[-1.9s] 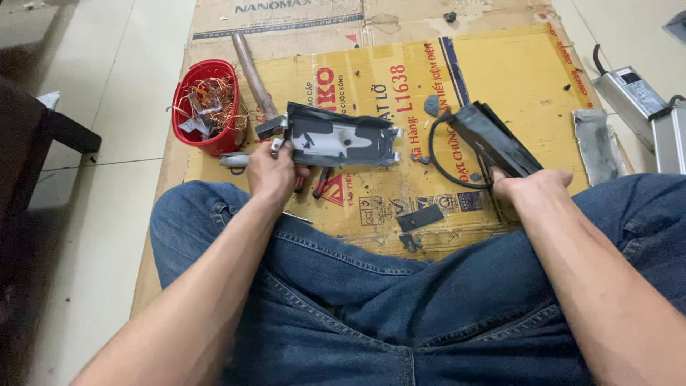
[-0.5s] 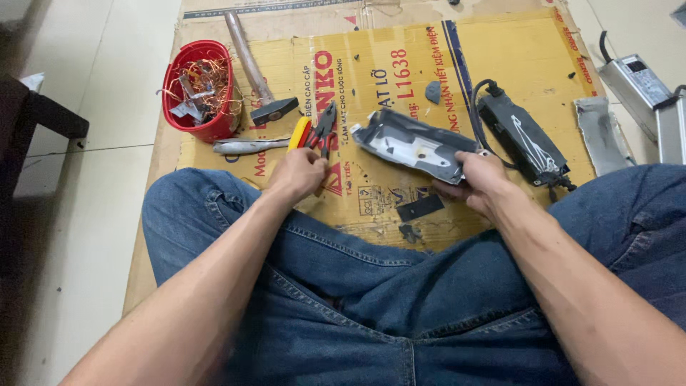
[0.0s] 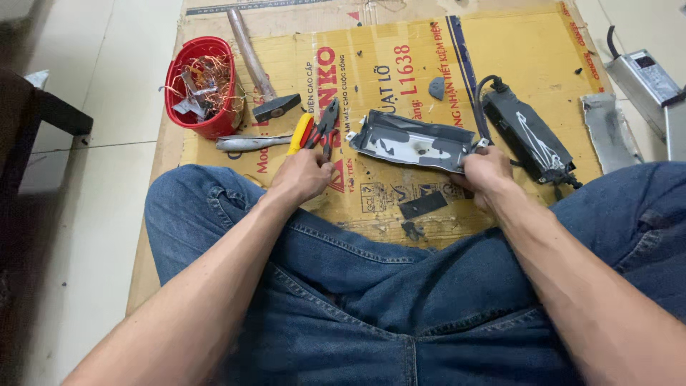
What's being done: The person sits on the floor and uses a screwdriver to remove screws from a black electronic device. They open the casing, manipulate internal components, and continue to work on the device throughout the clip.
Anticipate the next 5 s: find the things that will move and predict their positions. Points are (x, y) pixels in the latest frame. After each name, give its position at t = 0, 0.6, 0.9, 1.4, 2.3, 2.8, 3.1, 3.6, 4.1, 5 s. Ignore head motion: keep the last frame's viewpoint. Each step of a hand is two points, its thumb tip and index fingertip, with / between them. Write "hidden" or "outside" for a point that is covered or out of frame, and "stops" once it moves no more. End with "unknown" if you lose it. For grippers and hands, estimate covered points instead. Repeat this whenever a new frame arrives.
open metal casing with dark lining: (416, 143) (419, 156) (424, 154) (420, 167) (440, 156) (442, 168) (433, 181) (433, 183) (431, 187) (438, 197)
yellow and red screwdriver: (301, 132) (300, 130) (295, 120) (311, 167) (318, 135) stops
amber-handled flat screwdriver: hidden hidden hidden hidden hidden hidden hidden (327, 212) (332, 174) hidden
left hand: (331, 164)/(332, 172) (303, 160)/(286, 147) (307, 147)/(288, 148) (323, 150)/(322, 147) (276, 169)/(266, 169) (298, 198)/(282, 181) (292, 197)/(293, 191) (319, 224)/(296, 203) (333, 185)/(317, 188) (366, 176)/(365, 185)
right hand: (457, 162)/(471, 155) (439, 153)/(485, 162) (407, 132)/(470, 163) (438, 173)/(419, 162) (405, 167)/(439, 131) (409, 193)/(429, 143) (386, 200)/(413, 147) (389, 201)/(407, 151) (373, 208)/(402, 153) (378, 209)/(401, 164)

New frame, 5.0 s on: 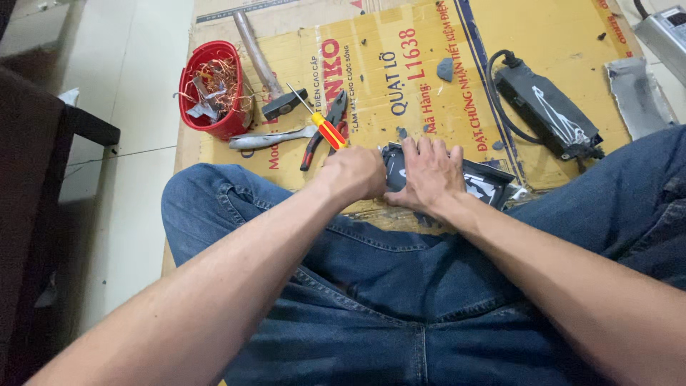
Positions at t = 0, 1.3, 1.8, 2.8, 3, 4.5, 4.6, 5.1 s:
open metal casing with dark lining: (448, 180) (443, 183) (443, 182) (442, 173) (442, 171) (445, 129) (440, 117) (461, 135)
left hand: (371, 163)/(372, 172) (381, 177)/(367, 182) (375, 192)/(373, 197) (369, 180)/(375, 178) (373, 181)/(377, 177) (366, 177)/(369, 175) (360, 181)/(366, 179) (346, 117)/(313, 116)
right hand: (387, 196)/(409, 149) (407, 187)/(410, 152) (406, 167)/(409, 149) (381, 186)/(418, 140) (380, 187)/(419, 141) (425, 125)/(413, 119) (423, 112)/(403, 101) (468, 110)/(478, 110)

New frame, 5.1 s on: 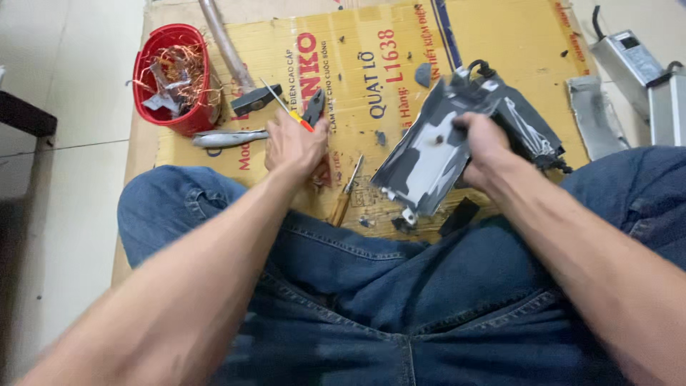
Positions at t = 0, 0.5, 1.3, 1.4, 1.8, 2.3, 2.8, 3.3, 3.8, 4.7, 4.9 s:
open metal casing with dark lining: (437, 145) (420, 170) (419, 177) (419, 177) (418, 176) (418, 176) (418, 177) (434, 171) (420, 173) stops
yellow and red screwdriver: (301, 121) (367, 157) (371, 153) (370, 154) (369, 156) (367, 158) (365, 160) (360, 166) (333, 171) (340, 181) (341, 181)
left hand: (324, 123)/(289, 119) (372, 162)/(368, 149) (372, 159)/(370, 150) (370, 158)/(369, 148) (373, 162)/(368, 154) (371, 163)/(369, 155) (370, 165)/(367, 156) (355, 163)/(361, 180) (329, 185)/(321, 171) (331, 193)/(328, 184) (336, 176)/(347, 188)
right hand: (445, 121)/(453, 121) (406, 120)/(423, 132) (430, 137)/(440, 143) (428, 137)/(438, 143) (428, 136)/(435, 145) (428, 136)/(437, 146) (424, 136)/(434, 143) (409, 134)/(419, 128) (393, 144)/(402, 141) (387, 148)/(400, 147) (387, 147)/(394, 146)

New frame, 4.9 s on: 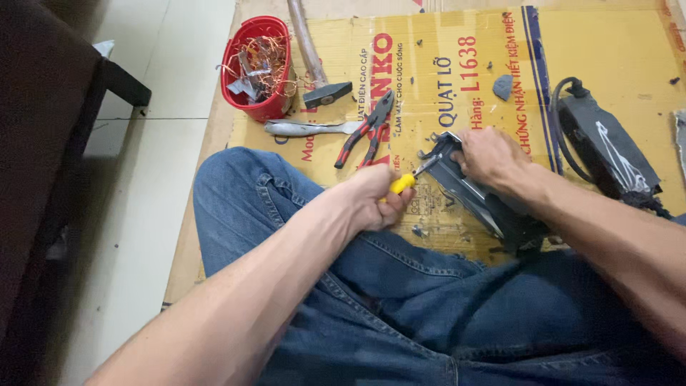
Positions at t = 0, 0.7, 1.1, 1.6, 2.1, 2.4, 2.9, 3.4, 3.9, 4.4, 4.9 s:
yellow and red screwdriver: (403, 183) (397, 179) (402, 176) (398, 179) (396, 182) (392, 181) (395, 180) (399, 172) (392, 173) stops
left hand: (400, 177)/(411, 191) (400, 168)/(406, 185) (393, 192)/(390, 173) (403, 189)/(380, 174) (396, 193)/(382, 181) (389, 168)/(397, 183) (393, 170)/(389, 179) (390, 161)/(380, 180) (388, 170)/(378, 195) (393, 174)/(378, 185) (390, 168)/(371, 181)

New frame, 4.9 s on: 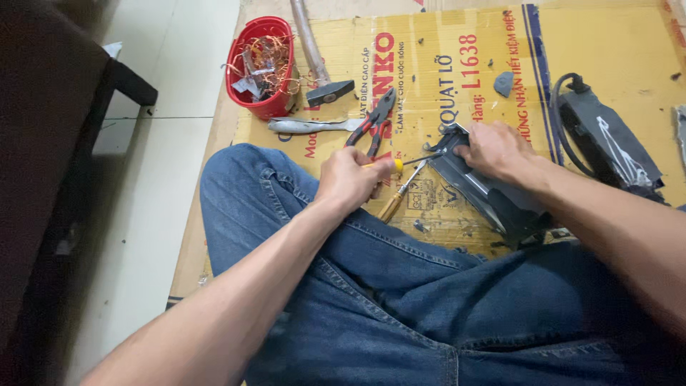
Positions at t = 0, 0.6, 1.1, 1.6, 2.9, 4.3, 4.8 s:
yellow and red screwdriver: (396, 165) (396, 169) (398, 172) (404, 170) (401, 175) (396, 150) (400, 156)
left hand: (393, 165)/(374, 178) (385, 153)/(382, 190) (383, 158)/(378, 182) (406, 163)/(386, 177) (398, 159)/(400, 197) (390, 146)/(390, 171) (394, 153)/(389, 167)
right hand: (456, 153)/(478, 151) (458, 155)/(478, 151) (461, 156)/(478, 150) (460, 156)/(478, 153) (463, 154)/(481, 150) (458, 148)/(456, 145) (470, 145)/(468, 147)

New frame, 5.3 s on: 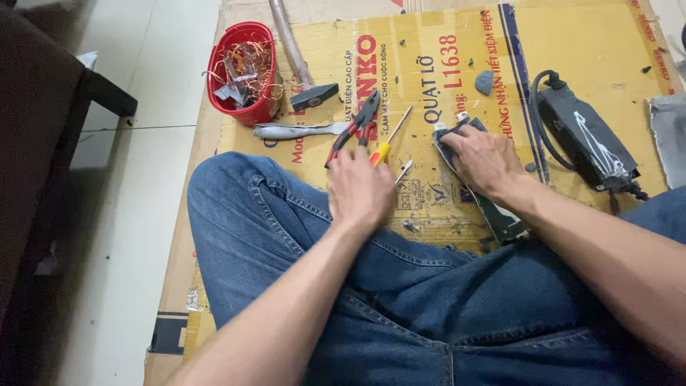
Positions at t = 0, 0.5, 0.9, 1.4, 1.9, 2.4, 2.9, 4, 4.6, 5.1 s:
amber-handled flat screwdriver: (399, 178) (399, 178) (399, 178) (399, 178) (388, 196) hidden hidden (404, 190) hidden hidden
left hand: (378, 168)/(369, 157) (397, 179)/(386, 176) (396, 168)/(393, 173) (332, 131)/(351, 143) (379, 182)/(367, 171) (405, 179)/(393, 189) (401, 180)/(392, 186) (412, 198)/(405, 200) (408, 189)/(391, 191) (413, 195)/(403, 195)
right hand: (457, 149)/(448, 149) (456, 151)/(453, 150) (456, 147)/(455, 143) (369, 160)/(364, 149) (445, 179)/(494, 138) (443, 206)/(446, 146) (419, 202)/(437, 151) (411, 200)/(444, 152) stops

